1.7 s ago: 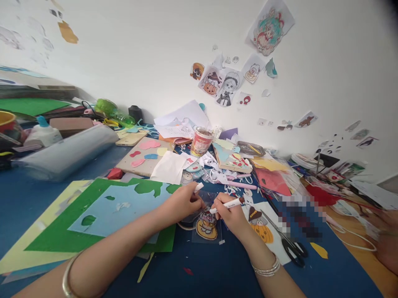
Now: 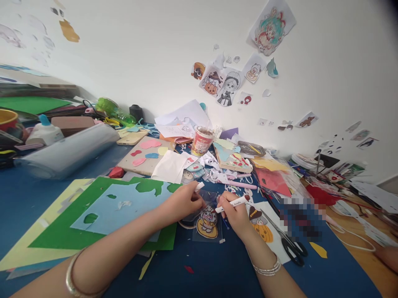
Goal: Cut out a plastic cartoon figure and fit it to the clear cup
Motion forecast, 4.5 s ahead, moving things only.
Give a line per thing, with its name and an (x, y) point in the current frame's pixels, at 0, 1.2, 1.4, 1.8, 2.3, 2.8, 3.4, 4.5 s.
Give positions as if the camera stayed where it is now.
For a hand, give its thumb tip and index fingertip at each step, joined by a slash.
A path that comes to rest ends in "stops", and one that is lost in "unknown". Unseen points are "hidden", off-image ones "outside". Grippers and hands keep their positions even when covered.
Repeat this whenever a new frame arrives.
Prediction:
white marker with brown end: (233, 204) (229, 206) (229, 206) (229, 206) (230, 206) (230, 205) (230, 205) (244, 205)
white marker cap: (200, 185) (200, 186) (200, 186) (200, 186) (200, 186) (199, 186) (200, 186) (194, 180)
right hand: (220, 198)/(222, 211) (216, 202)/(218, 215) (216, 201)/(218, 215) (216, 202)/(218, 215) (217, 201)/(218, 214) (218, 201)/(220, 214) (218, 201)/(221, 215) (232, 194)/(228, 189)

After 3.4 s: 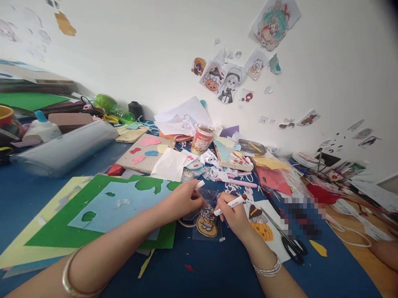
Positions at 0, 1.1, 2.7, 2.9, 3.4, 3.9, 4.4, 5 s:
clear plastic sheet with cartoon figure: (207, 222) (207, 218) (206, 205) (207, 207) (208, 192) (202, 177) (200, 184) (196, 191)
white marker with brown end: (231, 204) (244, 203) (222, 216) (223, 217) (234, 200) (226, 181) (224, 188) (217, 188)
white marker cap: (200, 185) (194, 178) hidden (192, 177) (183, 167) (185, 165) (181, 169) (174, 169)
right hand: (218, 199)/(221, 213) (232, 193)/(228, 188) (212, 218)/(216, 198) (213, 216)/(217, 199) (221, 190)/(227, 187) (223, 170)/(220, 166) (221, 175)/(212, 173) (211, 176)/(205, 179)

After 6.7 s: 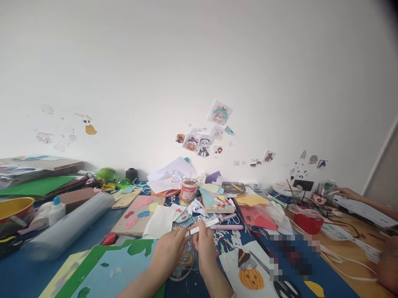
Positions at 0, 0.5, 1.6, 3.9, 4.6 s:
white marker with brown end: (206, 224) (186, 223) (181, 215) hidden (171, 223)
pink mini hair straightener: (229, 227) (229, 227) (229, 227) (229, 218) (199, 194)
left hand: (186, 235)/(185, 239) (175, 222)/(175, 227) (177, 227)/(177, 231) (213, 221)/(216, 214) (205, 204)/(201, 203)
right hand: (200, 218)/(189, 231) (215, 220)/(214, 217) (181, 224)/(181, 225) unknown

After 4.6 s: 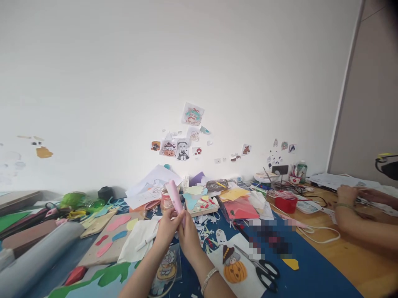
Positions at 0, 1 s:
pink mini hair straightener: (176, 201) (171, 209)
left hand: (184, 210)/(182, 210) (175, 219)/(173, 227)
right hand: (180, 221)/(181, 209) (177, 228)/(173, 225)

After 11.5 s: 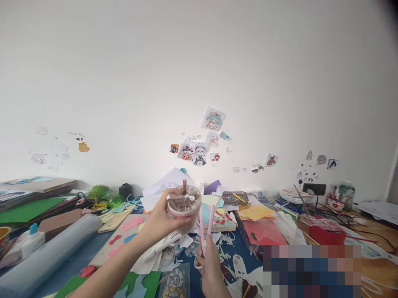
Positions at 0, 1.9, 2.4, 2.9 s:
pink mini hair straightener: (206, 230) (202, 226) (200, 226) (193, 226)
right hand: (208, 231)/(198, 240) (204, 227)/(198, 241) (204, 227)/(194, 238) (196, 231)/(193, 241)

